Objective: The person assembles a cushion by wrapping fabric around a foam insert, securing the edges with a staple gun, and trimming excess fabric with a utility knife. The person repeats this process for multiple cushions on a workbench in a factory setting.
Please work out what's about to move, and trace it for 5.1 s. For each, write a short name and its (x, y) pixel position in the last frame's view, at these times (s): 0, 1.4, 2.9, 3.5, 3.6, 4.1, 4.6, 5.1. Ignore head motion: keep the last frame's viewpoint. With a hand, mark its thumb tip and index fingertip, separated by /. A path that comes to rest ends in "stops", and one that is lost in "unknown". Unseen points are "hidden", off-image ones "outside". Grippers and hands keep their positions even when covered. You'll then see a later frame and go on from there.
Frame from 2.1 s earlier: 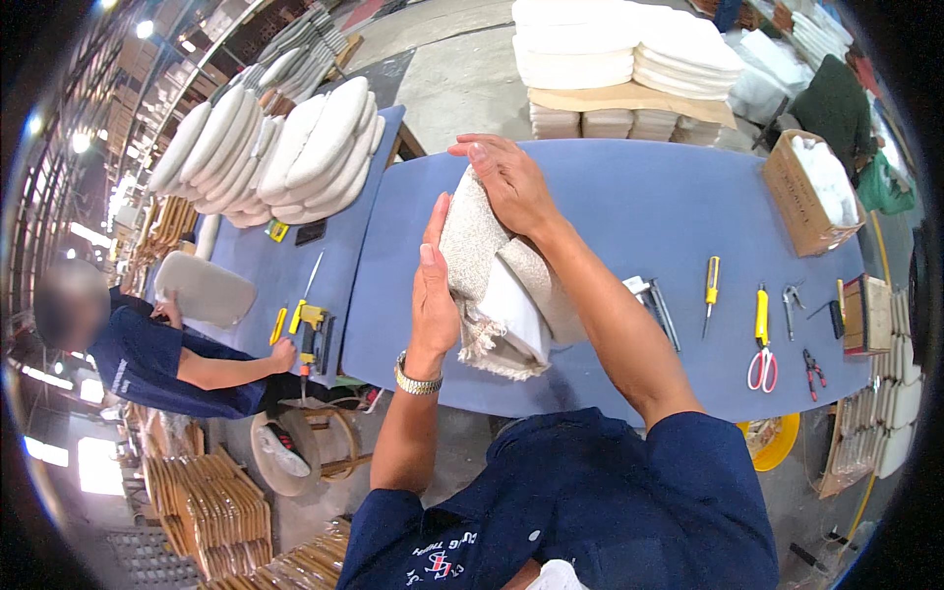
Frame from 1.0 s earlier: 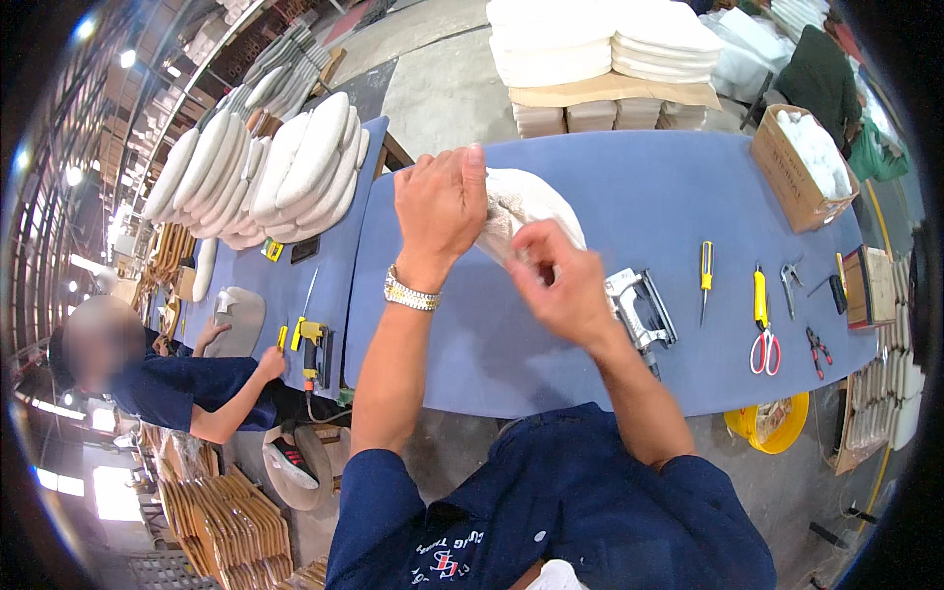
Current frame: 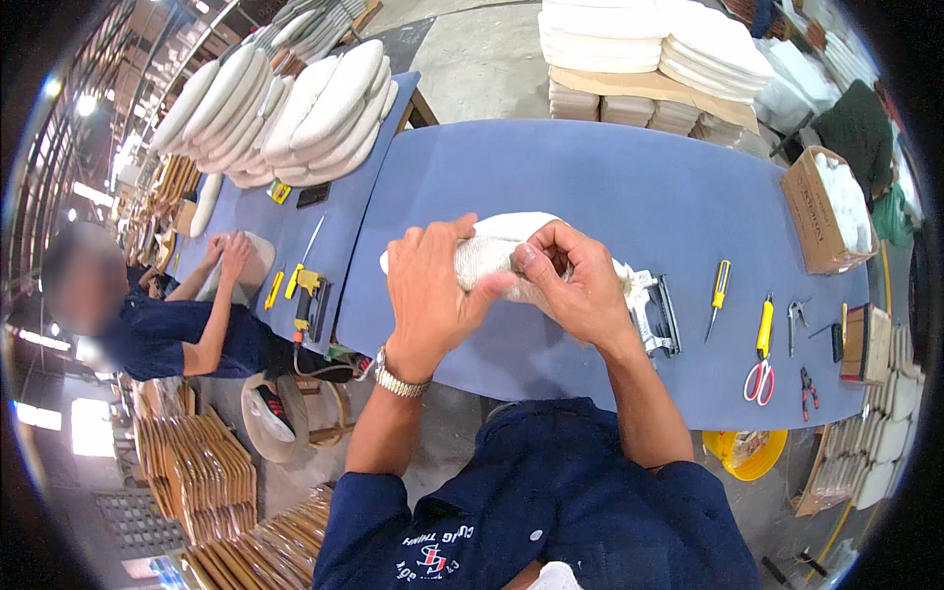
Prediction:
beige fabric-covered cushion: (501, 254) (582, 286) (540, 259) (544, 244) (545, 246) (560, 251) (571, 271) (562, 281)
silver pneumatic staple gun: (649, 310) (649, 310) (649, 310) (649, 310) (649, 310) (649, 310) (667, 322) (668, 354)
left hand: (513, 271)/(471, 224) (561, 363)/(532, 336) (524, 332)/(502, 313) (511, 333)/(497, 309) (512, 334)/(498, 308) (517, 340)/(505, 312) (534, 347)/(521, 320) (537, 351)/(526, 324)
right hand: (515, 252)/(527, 261) (553, 340)/(569, 341) (522, 303)/(537, 316) (511, 315)/(531, 322) (513, 317)/(533, 324) (525, 325)/(532, 329) (652, 331)/(668, 298) (645, 376)/(651, 355)

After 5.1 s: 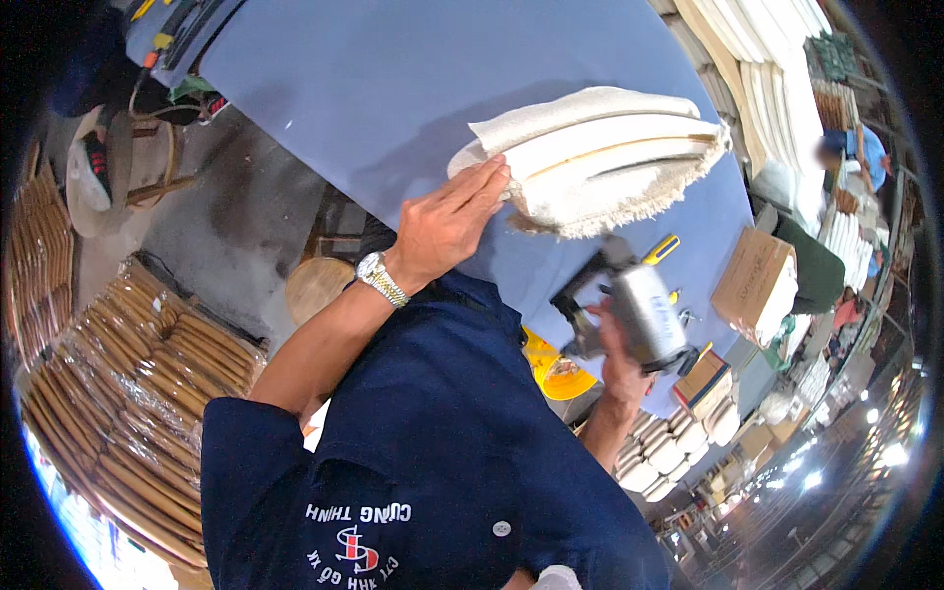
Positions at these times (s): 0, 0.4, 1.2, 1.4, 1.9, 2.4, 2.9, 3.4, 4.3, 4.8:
beige fabric-covered cushion: (593, 156) (590, 151) (594, 151) (593, 148) (594, 155) (594, 155) (598, 157) (593, 157) (603, 154) (574, 137)
silver pneumatic staple gun: (627, 307) (566, 248) (548, 254) (550, 248) (544, 257) (536, 263) (520, 272) (523, 278) (570, 286) (593, 259)
left hand: (494, 205)/(511, 169) (482, 215)/(513, 169) (484, 217)/(502, 176) (489, 212)/(500, 166) (482, 214)/(499, 164) (477, 217)/(497, 166) (470, 218)/(489, 168) (472, 217)/(496, 167) (487, 199)/(493, 153) (441, 167)/(448, 125)
right hand: (602, 318)/(615, 297) (535, 267)/(560, 216) (526, 261)/(541, 222) (522, 262)/(544, 213) (519, 271)/(542, 223) (515, 274)/(536, 229) (499, 281)/(525, 233) (503, 290)/(530, 232) (547, 298)/(573, 265) (567, 258)/(596, 239)

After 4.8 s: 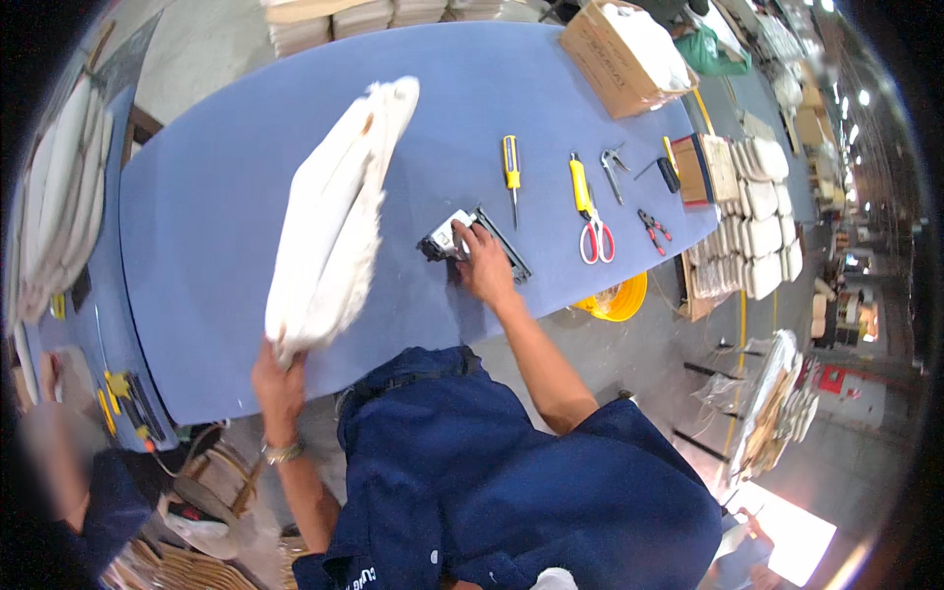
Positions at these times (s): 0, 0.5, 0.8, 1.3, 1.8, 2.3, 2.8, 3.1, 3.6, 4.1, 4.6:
beige fabric-covered cushion: (336, 221) (277, 355) (289, 343) (338, 319) (285, 321) (312, 297) (319, 302) (318, 302) (290, 283) stops
yellow utility knife: (580, 184) (575, 180) (572, 178) (394, 250) (324, 317) (341, 281) (355, 254) (293, 227) (274, 229) stops
left hand: (303, 351)/(280, 326) (156, 427)/(156, 370) (196, 410)/(175, 372) (247, 322)/(202, 266) (316, 343)/(318, 316) (299, 294)/(317, 281) (251, 194)/(245, 187) (246, 208)/(244, 203) (252, 211)/(248, 211) (252, 207)/(249, 207) (256, 206)/(254, 204)
right hand: (461, 262)/(458, 226) (567, 201)/(579, 188) (553, 190)/(569, 187) (365, 255)/(362, 228) (316, 311)/(335, 293) (337, 278)/(353, 271) (342, 233)/(351, 231) (281, 213)/(296, 211) (272, 225)/(293, 219) (278, 225)/(294, 211) (280, 228)/(299, 215)

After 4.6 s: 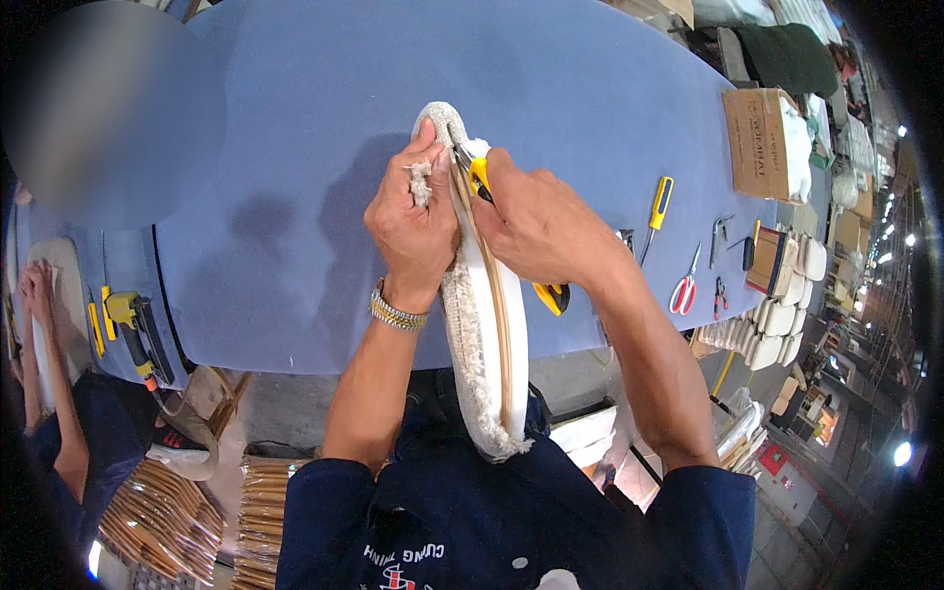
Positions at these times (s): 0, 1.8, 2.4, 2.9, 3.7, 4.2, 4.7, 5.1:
beige fabric-covered cushion: (481, 288) (472, 311) (462, 299) (467, 287) stops
yellow utility knife: (510, 224) (490, 237) (484, 238) (492, 216) (483, 215) (492, 215) (508, 212) (508, 220)
left hand: (445, 154)/(439, 148) (448, 200)/(446, 201) (416, 155)/(401, 142) (425, 159)/(414, 148) (420, 156)/(412, 144) (426, 155)/(418, 143) (436, 152)/(430, 138) (438, 152)/(430, 140)
right hand: (485, 207)/(507, 196) (468, 222)/(483, 204) (465, 219)/(482, 205) (467, 185)/(492, 176) (459, 186)/(483, 177) (462, 181)/(486, 175) (468, 175)/(497, 172) (482, 202)/(498, 187)

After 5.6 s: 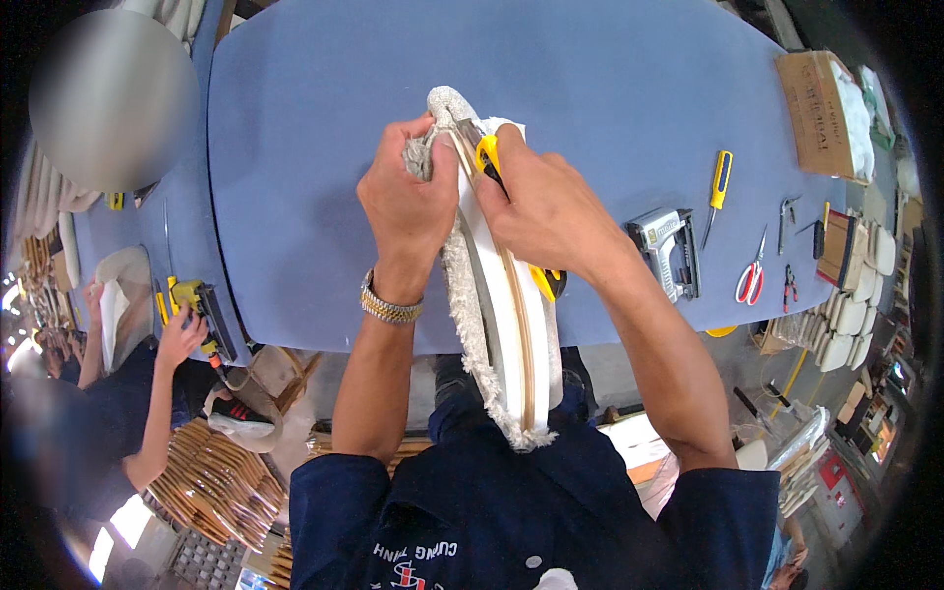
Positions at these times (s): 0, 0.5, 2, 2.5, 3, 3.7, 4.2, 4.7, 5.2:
beige fabric-covered cushion: (496, 274) (488, 273) (481, 245) (464, 193) (461, 194) (507, 258) (551, 319) (546, 293) (544, 299)
silver pneumatic staple gun: (665, 251) (665, 251) (665, 251) (665, 251) (665, 251) (665, 251) (665, 251) (665, 251) (693, 284)
yellow utility knife: (515, 211) (617, 191) (701, 191) stops
left hand: (441, 134)/(429, 125) (428, 118)/(411, 116) (531, 253)/(528, 208) (508, 258)/(503, 244) (511, 260)/(512, 244) (539, 165)/(561, 158) (603, 258)/(598, 201) (593, 279)/(591, 200) (600, 276)/(609, 203)
right hand: (485, 179)/(508, 166) (603, 167)/(610, 164) (567, 205)/(535, 232) (510, 188)/(520, 207) (508, 184)/(526, 200) (540, 223)/(562, 245) (610, 252)/(600, 270) (641, 264)/(652, 249) (662, 294)/(684, 247)

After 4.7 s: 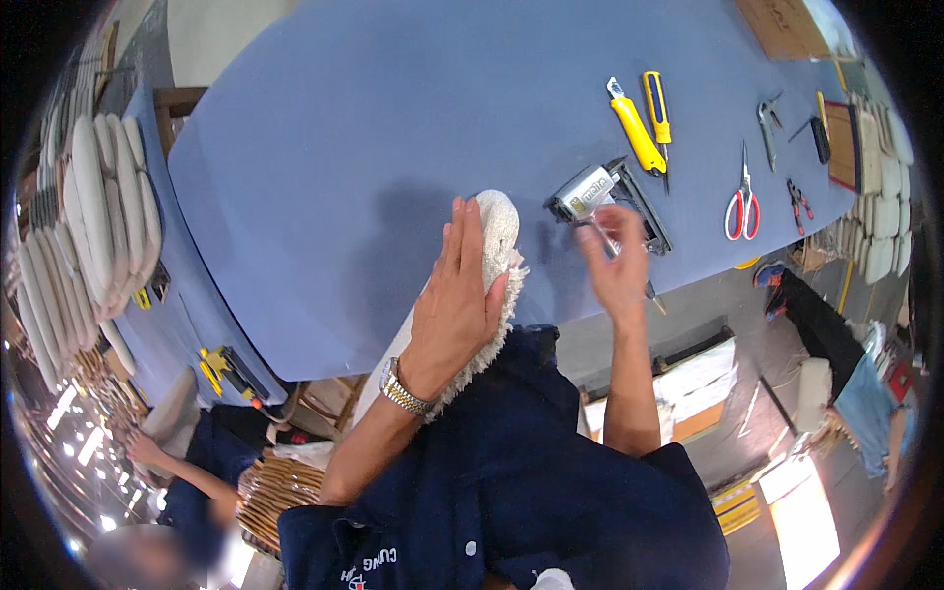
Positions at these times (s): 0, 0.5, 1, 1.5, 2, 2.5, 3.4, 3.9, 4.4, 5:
beige fabric-covered cushion: (443, 310) (440, 316) (442, 309) (443, 304) (445, 304) (442, 300) (452, 338) (468, 353) (469, 327) (364, 479)
silver pneumatic staple gun: (608, 204) (627, 252) (562, 315) (568, 314) (573, 322) (566, 312) (646, 263) (632, 281) stops
left hand: (500, 278)/(466, 204) (505, 274)/(483, 202) (500, 284)/(490, 202) (507, 285)/(492, 201) (506, 287)/(496, 203) (500, 283)/(490, 199) (541, 278)/(492, 219) (446, 326)/(420, 276) (356, 422)/(362, 390) (205, 464)/(277, 424)
right hand: (574, 239)/(586, 218) (594, 271)/(611, 211) (554, 330)/(552, 259) (556, 331)/(556, 257) (559, 333)/(558, 259) (552, 336)/(547, 250) (631, 281)/(641, 237) (570, 206)/(561, 180) (609, 106)/(580, 119) (488, 362)/(455, 292)

